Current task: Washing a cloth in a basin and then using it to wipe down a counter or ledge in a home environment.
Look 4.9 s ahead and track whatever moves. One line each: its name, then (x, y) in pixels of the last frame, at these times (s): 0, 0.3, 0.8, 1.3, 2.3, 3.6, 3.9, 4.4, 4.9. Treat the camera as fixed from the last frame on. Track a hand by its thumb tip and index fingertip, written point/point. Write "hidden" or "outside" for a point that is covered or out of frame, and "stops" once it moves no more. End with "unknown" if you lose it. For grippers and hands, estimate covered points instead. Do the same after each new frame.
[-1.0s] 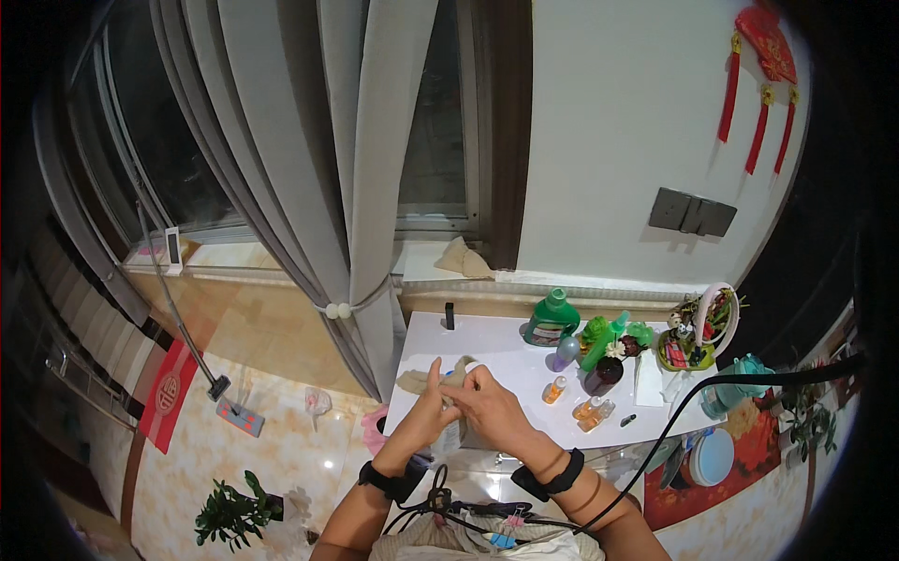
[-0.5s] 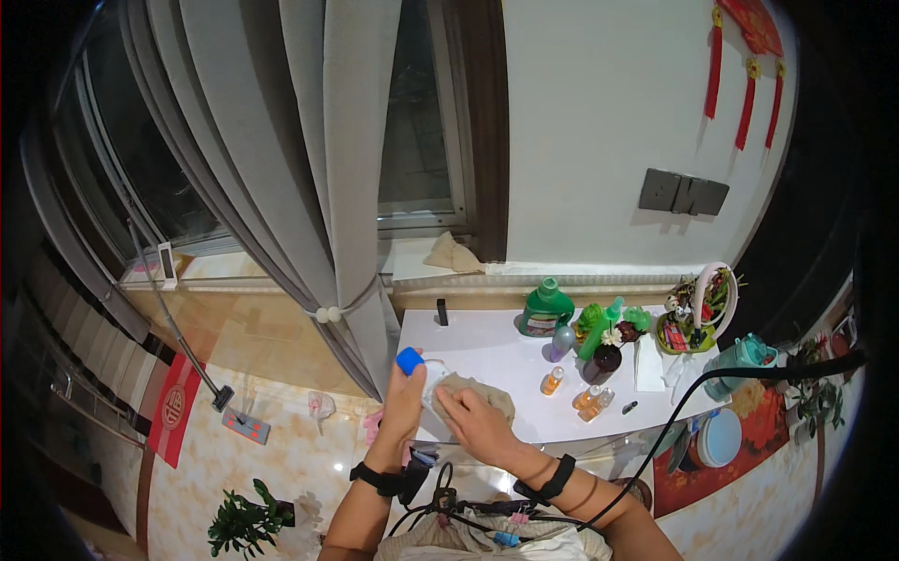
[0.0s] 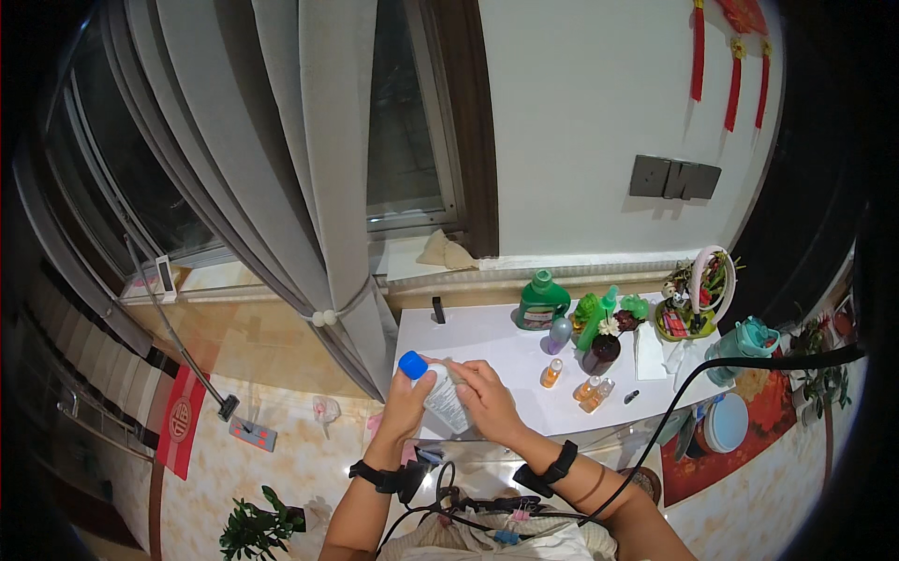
white bottle with blue cap: (441, 394) (441, 386) (440, 393) (406, 350) (401, 319) (406, 307) stops
beige cloth: (458, 381) (480, 418) (471, 399) (477, 402) (475, 406) (477, 407) (478, 407) (476, 405) (466, 387)
left hand: (431, 369)/(430, 358) (420, 363)/(419, 354) (446, 375)/(436, 360) (403, 330)/(391, 325) (412, 318)/(386, 300) (427, 340)/(424, 308) (429, 337)/(423, 309) (424, 352)/(431, 344) outside/(480, 508)
right hand: (462, 385)/(454, 364) (478, 371)/(454, 377) (473, 383)/(466, 364) (520, 404)/(513, 396) (526, 411)/(522, 400) (527, 414)/(523, 402) (526, 413)/(523, 401) (525, 410)/(523, 399) (529, 403)/(526, 395)

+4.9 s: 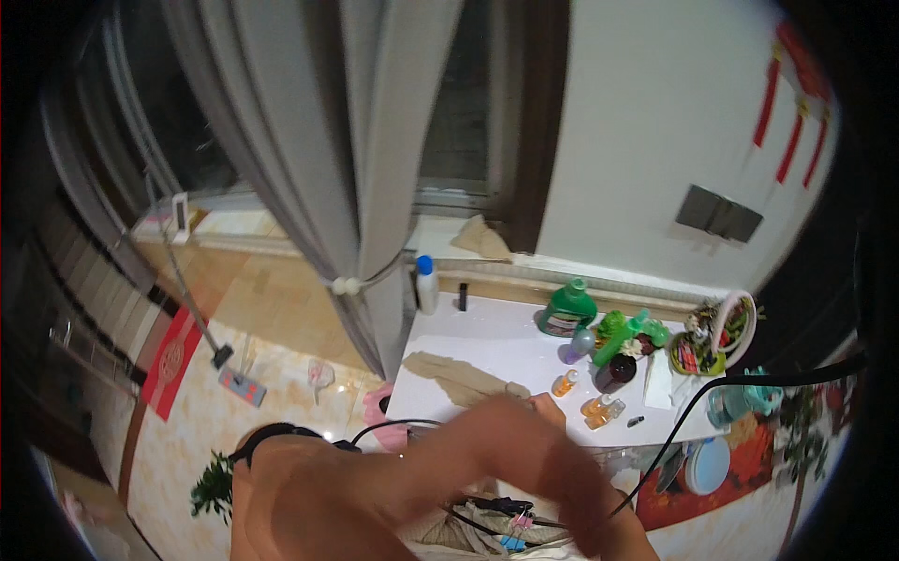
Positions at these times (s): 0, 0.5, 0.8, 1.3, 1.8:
left hand: outside outside outside (191, 451)/(172, 403) (218, 360)/(214, 359)
right hand: (528, 408)/(525, 399) (529, 401)/(526, 392) (518, 366)/(516, 343) (468, 309)/(479, 289) (457, 307)/(462, 297)

